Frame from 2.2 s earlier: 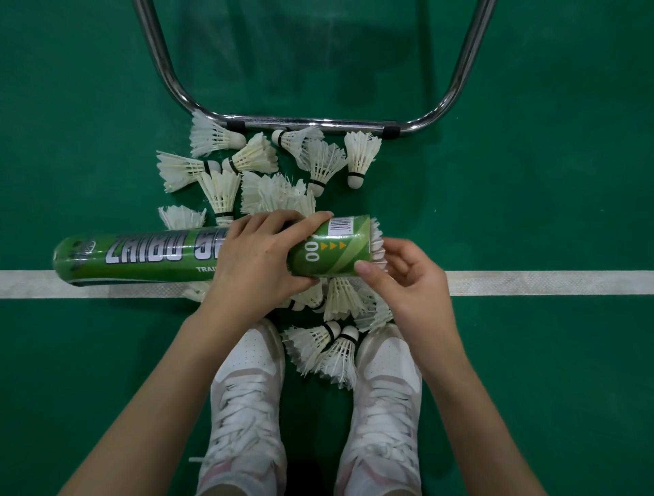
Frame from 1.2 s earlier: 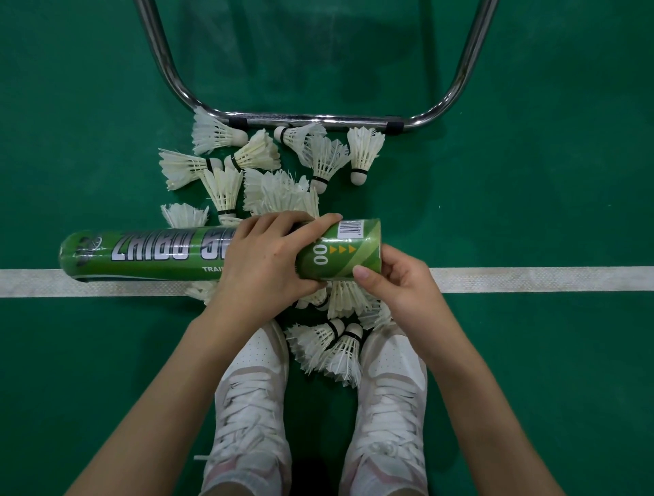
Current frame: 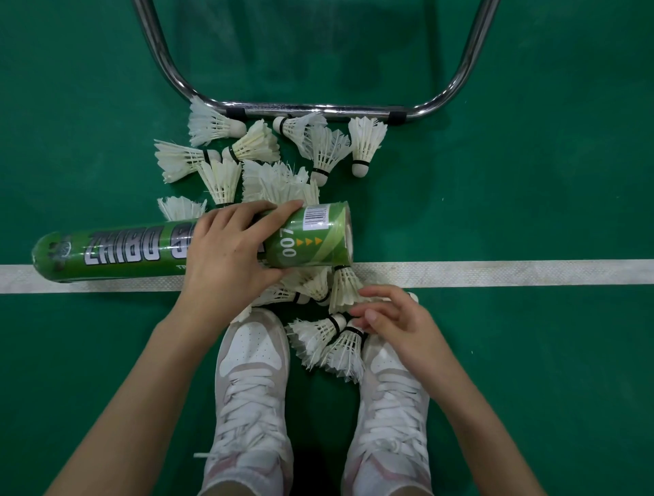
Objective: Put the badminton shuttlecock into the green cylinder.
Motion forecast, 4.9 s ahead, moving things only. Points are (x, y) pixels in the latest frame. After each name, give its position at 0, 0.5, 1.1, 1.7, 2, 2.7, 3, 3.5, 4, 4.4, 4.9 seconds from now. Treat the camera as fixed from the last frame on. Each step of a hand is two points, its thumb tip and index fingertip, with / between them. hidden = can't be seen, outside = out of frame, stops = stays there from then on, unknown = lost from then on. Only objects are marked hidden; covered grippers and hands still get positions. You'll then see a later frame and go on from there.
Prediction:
green shuttlecock tube: (196, 244) (193, 245) (189, 246) (209, 246) (213, 248) (213, 250) (212, 250) (212, 251) (218, 248) (223, 248) (230, 245)
white feather shuttlecock: (346, 289) (354, 283) (385, 227) (378, 228) (375, 236) hidden hidden hidden hidden hidden hidden
white feather shuttlecock: (382, 307) (382, 307) (400, 274) (438, 257) (446, 260) (475, 275) (475, 275) (475, 275) (475, 275) (475, 275) (464, 276)
left hand: (286, 265)/(291, 199) (287, 265)/(288, 200) (283, 262)/(282, 196) (302, 266)/(307, 198) (304, 268)/(312, 200) (311, 267)/(315, 205) (312, 265)/(315, 204) (310, 274)/(320, 210) (311, 272)/(323, 208) (317, 273)/(328, 206) (320, 274)/(334, 206)
right hand: (364, 312)/(357, 294) (343, 307)/(342, 268) (372, 271)/(390, 235) (329, 256)/(399, 205) (336, 256)/(386, 216) (339, 260)/(341, 235) (341, 261)/(338, 236) (343, 264)/(341, 230) (395, 256)/(388, 242) (466, 268)/(493, 242) (464, 271)/(470, 271)

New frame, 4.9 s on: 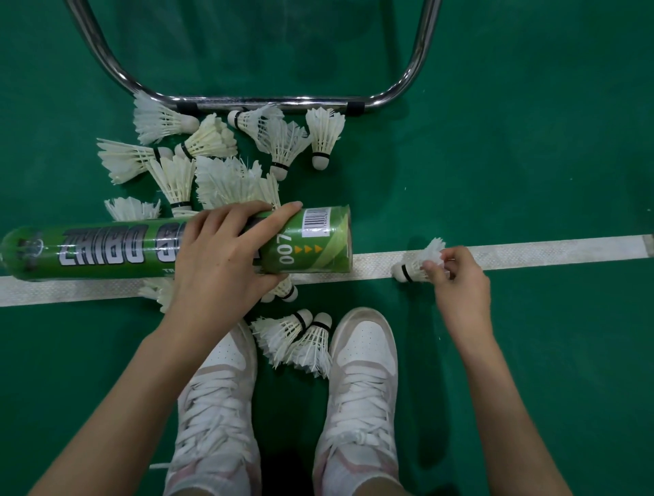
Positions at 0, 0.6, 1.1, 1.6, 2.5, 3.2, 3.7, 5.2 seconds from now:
green shuttlecock tube: (178, 246) (179, 247) (179, 245) (181, 245) (178, 247) (145, 252) (106, 259) (111, 256)
white feather shuttlecock: (421, 264) (375, 239) (351, 237) hidden hidden hidden hidden hidden
white feather shuttlecock: (236, 183) (236, 183) (236, 183) (236, 183) (236, 183) (236, 183) (236, 183) (296, 225)
left hand: (279, 270)/(287, 200) (280, 270)/(287, 200) (282, 268)/(286, 198) (281, 270)/(286, 200) (277, 270)/(283, 202) (251, 264)/(248, 200) (216, 270)/(210, 204) (222, 267)/(213, 198)
right hand: (426, 260)/(432, 259) (385, 229)/(395, 236) (317, 255)/(348, 227) (318, 255)/(330, 231) (317, 255)/(329, 225) (309, 233)/(305, 220) (273, 188)/(260, 167) (306, 235)/(308, 234)

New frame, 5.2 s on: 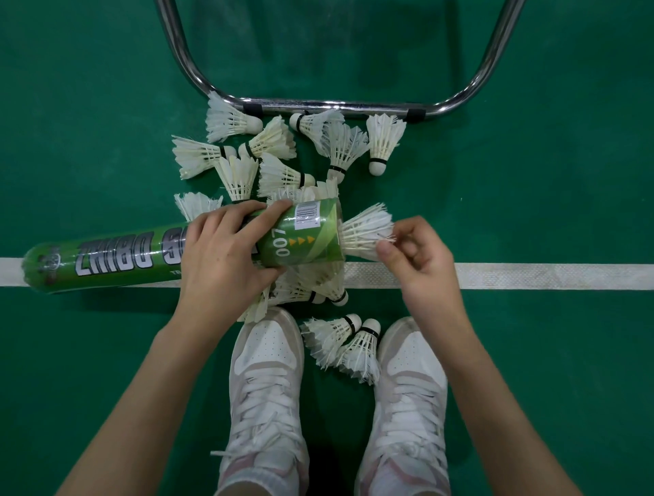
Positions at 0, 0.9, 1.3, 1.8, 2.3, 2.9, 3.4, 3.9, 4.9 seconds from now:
green shuttlecock tube: (185, 248) (207, 248) (207, 248) (208, 250) (175, 244) (178, 246) (198, 247) (201, 247) (206, 247)
white feather shuttlecock: (324, 278) (324, 278) (324, 278) (324, 278) (324, 278) (343, 268) (388, 215) (368, 224) (363, 229)
left hand: (281, 266)/(280, 199) (305, 265)/(303, 201) (302, 267)/(302, 202) (305, 266)/(304, 203) (270, 259)/(264, 185) (273, 261)/(269, 190) (293, 264)/(289, 197) (299, 266)/(295, 199) (303, 265)/(299, 200)
right hand: (373, 242)/(378, 241) (320, 260)/(341, 238) (320, 261)/(320, 226) (322, 264)/(324, 223) (331, 279)/(336, 255) (347, 281)/(352, 275) (406, 213)/(411, 209) (342, 241)/(353, 225) (320, 259)/(340, 234)

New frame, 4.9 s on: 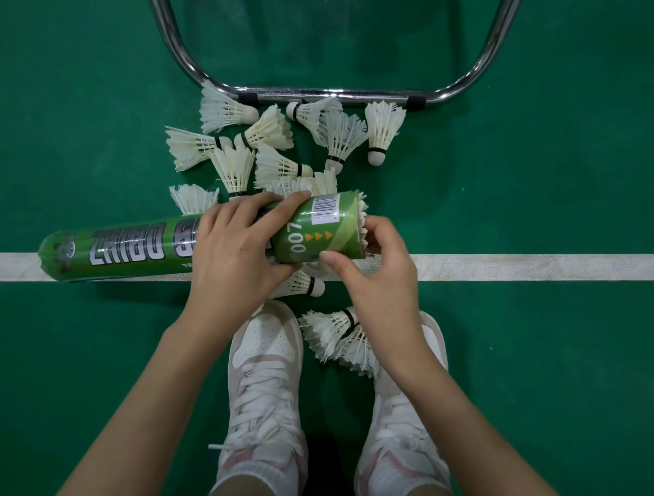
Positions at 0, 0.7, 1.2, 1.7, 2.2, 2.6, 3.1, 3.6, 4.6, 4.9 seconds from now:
green shuttlecock tube: (202, 239) (205, 240) (203, 240) (174, 240) (172, 241) (173, 241) (191, 240) (197, 241) (204, 242) (203, 243)
white feather shuttlecock: (340, 234) (340, 234) (340, 234) (340, 234) (336, 242) (352, 232) (370, 203) (359, 206) hidden hidden
white feather shuttlecock: (325, 182) (325, 182) (325, 182) (325, 182) (325, 182) (351, 189) (368, 183) stops
left hand: (301, 257)/(297, 190) (302, 259)/(299, 194) (301, 260)/(298, 193) (272, 257)/(267, 188) (270, 257)/(266, 189) (268, 258)/(268, 188) (286, 261)/(286, 190) (292, 260)/(292, 188) (298, 263)/(301, 193) (302, 263)/(301, 195)
right hand: (318, 251)/(338, 224) (321, 253)/(324, 222) (319, 252)/(318, 214) (354, 241)/(359, 214) (343, 238)/(342, 219) (365, 235)/(364, 231) (380, 209)/(385, 203) (351, 227)/(344, 233) (332, 247)/(333, 220) (331, 251)/(327, 215)

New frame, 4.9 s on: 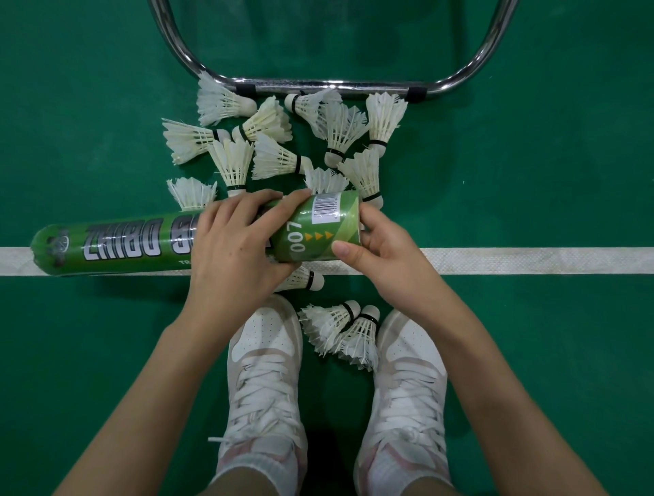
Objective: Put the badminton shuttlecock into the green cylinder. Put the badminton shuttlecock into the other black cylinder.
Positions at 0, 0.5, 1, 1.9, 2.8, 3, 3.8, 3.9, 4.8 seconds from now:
green shuttlecock tube: (198, 236) (206, 230) (206, 228) (67, 69) hidden hidden hidden hidden hidden
left hand: (299, 256)/(298, 187) (306, 251)/(304, 184) (303, 251)/(301, 178) (289, 143)/outside unknown
right hand: (328, 244)/(324, 207) (333, 245)/(326, 205) (332, 240)/(334, 204) (369, 15)/outside unknown

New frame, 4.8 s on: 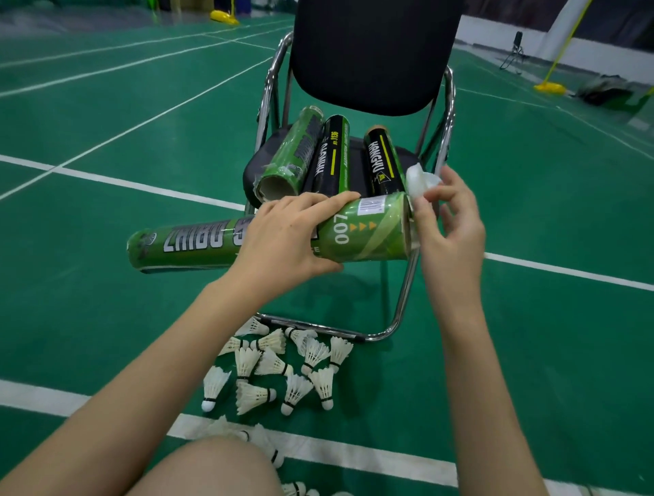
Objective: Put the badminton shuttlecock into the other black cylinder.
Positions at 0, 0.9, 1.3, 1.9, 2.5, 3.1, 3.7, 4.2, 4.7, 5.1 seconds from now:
green shuttlecock tube: (272, 239) (246, 276) (248, 281) (243, 296) (261, 305) (304, 331) (309, 337) stops
white plastic tube lid: (422, 184) (376, 241) (376, 247) (370, 250) (383, 248) (346, 220) (341, 226) (330, 226) (339, 233) (338, 236)
left hand: (342, 268)/(353, 187) (319, 300)/(322, 218) (323, 301)/(321, 220) (327, 307)/(320, 228) (336, 313)/(330, 234) (346, 307)/(314, 201) (347, 312)/(321, 213) (346, 311)/(319, 213) (342, 321)/(318, 212) (338, 325)/(318, 219)
right hand: (416, 196)/(415, 204) (370, 260)/(371, 265) (339, 274)/(367, 267) (332, 277)/(366, 216) (348, 276)/(388, 225) (333, 265)/(366, 220) (321, 281)/(359, 226) (318, 282)/(341, 228) (311, 300)/(356, 225) (307, 300)/(354, 234)

